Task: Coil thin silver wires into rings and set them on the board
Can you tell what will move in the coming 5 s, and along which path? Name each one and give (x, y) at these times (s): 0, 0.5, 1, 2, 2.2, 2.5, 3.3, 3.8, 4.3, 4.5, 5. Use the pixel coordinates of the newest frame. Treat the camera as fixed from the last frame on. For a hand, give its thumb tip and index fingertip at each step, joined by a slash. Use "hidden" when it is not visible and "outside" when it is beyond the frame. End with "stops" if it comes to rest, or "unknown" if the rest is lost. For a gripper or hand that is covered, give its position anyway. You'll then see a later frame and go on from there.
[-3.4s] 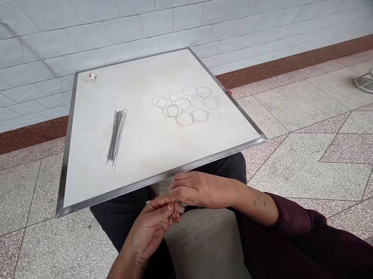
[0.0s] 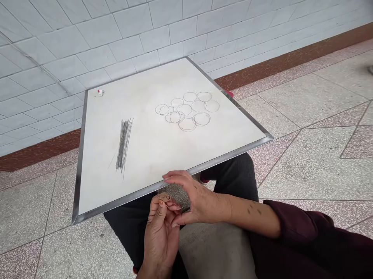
thin silver wire ring: (174, 200) (174, 198) (171, 192) (172, 190) (168, 193) (167, 193) (173, 202) (176, 203) (178, 208) (180, 210) (182, 210)
left hand: (164, 201)/(165, 205) (164, 205)/(165, 205) (163, 203)/(163, 204) (166, 206)/(164, 206) (161, 207)/(161, 208) (158, 207)/(156, 209) (161, 208)/(157, 212) (164, 208)/(158, 207) (167, 208)/(163, 210) (169, 210)/(166, 212) (171, 211)/(168, 216)
right hand: (172, 229)/(165, 181) (171, 222)/(167, 178) (170, 217)/(175, 204) (171, 214)/(171, 210) (172, 216)/(173, 210) (175, 214)/(174, 210) (175, 248)/(176, 168) (185, 245)/(166, 181) (187, 247)/(163, 189) (189, 249)/(165, 196) (189, 247)/(167, 198)

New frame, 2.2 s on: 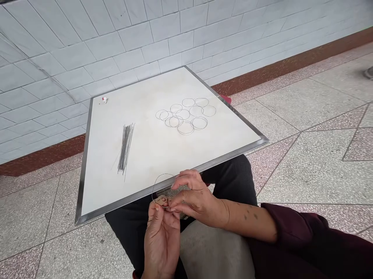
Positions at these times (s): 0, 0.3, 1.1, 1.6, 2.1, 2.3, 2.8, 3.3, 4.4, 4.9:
thin silver wire ring: (166, 190) (165, 190) (170, 198) (173, 199) (176, 204) (177, 206) (179, 206) (182, 208) (188, 211) (186, 208)
left hand: (160, 202)/(159, 204) (157, 202)/(155, 205) (160, 204)/(157, 208) (162, 204)/(157, 204) (165, 204)/(162, 206) (167, 206)/(164, 208) (168, 206)/(166, 211) (170, 208)/(168, 214) (176, 209)/(174, 214) (173, 206)/(174, 209)
right hand: (170, 210)/(171, 206) (173, 209)/(172, 206) (173, 241)/(173, 167) (182, 238)/(164, 179) (184, 240)/(161, 186) (185, 242)/(163, 192) (186, 240)/(165, 195) (177, 204)/(171, 194) (175, 206)/(171, 206) (176, 204)/(171, 203)

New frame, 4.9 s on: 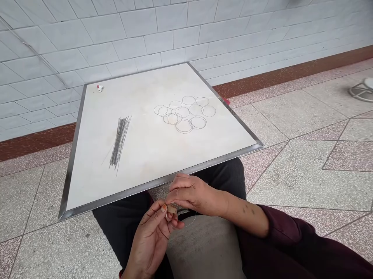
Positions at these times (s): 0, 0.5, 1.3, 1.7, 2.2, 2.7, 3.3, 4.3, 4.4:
thin silver wire ring: (181, 209) (180, 208) (183, 209) (179, 206) (170, 199) (158, 190) (160, 187) (159, 194) (158, 194)
left hand: (168, 206)/(168, 209) (170, 204)/(168, 211) (170, 208)/(169, 211) (167, 204)/(166, 208) (158, 201)/(155, 203) (147, 199)/(147, 200) (152, 197)/(151, 199) (140, 190)/(151, 175) (141, 190)/(151, 176)
right hand: (171, 204)/(166, 203) (172, 202)/(168, 200) (174, 203)/(167, 202) (172, 196)/(168, 196) (173, 190)/(169, 183) (164, 209)/(161, 206) (169, 190)/(169, 191) (164, 194)/(164, 196) (164, 193)/(164, 193)

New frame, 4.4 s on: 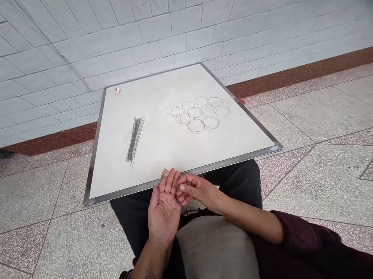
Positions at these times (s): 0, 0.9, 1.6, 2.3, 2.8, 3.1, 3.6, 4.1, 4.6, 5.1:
thin silver wire ring: (172, 188) (172, 187) (179, 176) (175, 178) (178, 180) (179, 182) (185, 193) (192, 195) (192, 195) (185, 186)
left hand: (156, 184)/(165, 171) (157, 185)/(168, 173) (172, 189)/(165, 180) (168, 188)/(161, 181) (170, 190)/(161, 179) (170, 191)/(161, 178) (175, 198)/(166, 177) (181, 198)/(171, 177) (180, 197)/(172, 177) (172, 193)/(161, 176)
right hand: (178, 187)/(177, 188) (174, 192)/(173, 196) (176, 190)/(178, 191) (179, 193)/(175, 194) (181, 202)/(176, 201) (182, 203)/(177, 201) (178, 193)/(172, 194) (179, 197)/(175, 196) (184, 184)/(179, 185) (189, 179)/(187, 175)

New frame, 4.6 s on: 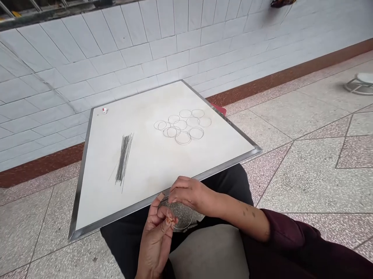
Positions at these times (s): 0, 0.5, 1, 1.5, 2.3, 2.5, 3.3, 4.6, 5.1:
thin silver wire ring: (180, 213) (170, 205) (166, 190) (163, 135) hidden hidden (174, 122) stops
left hand: (170, 217)/(162, 195) (162, 213)/(151, 196) (161, 198)/(151, 187) (168, 137)/(162, 130) unknown
right hand: (173, 201)/(169, 204) (176, 197)/(176, 191) (175, 198)/(175, 187) (210, 150)/(209, 148) (213, 149)/(211, 149) (213, 150)/(211, 150) (212, 150)/(210, 150) (209, 155)/(210, 154) (160, 176)/(157, 177)

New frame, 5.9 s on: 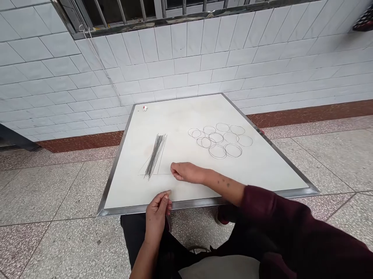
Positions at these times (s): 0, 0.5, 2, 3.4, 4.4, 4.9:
thin silver wire: (170, 174) (167, 195) (207, 195) (206, 204) (226, 225) (240, 239)
left hand: (169, 194)/(170, 192) (172, 190)/(173, 186) (176, 199)/(175, 191) (172, 197)/(179, 188) (185, 210)/(204, 238) (204, 225)/(212, 244)
right hand: (176, 176)/(174, 176) (191, 197)/(188, 198) (203, 195)/(198, 197) (219, 191)/(209, 182) (231, 197)/(204, 197) (227, 210)/(209, 205)

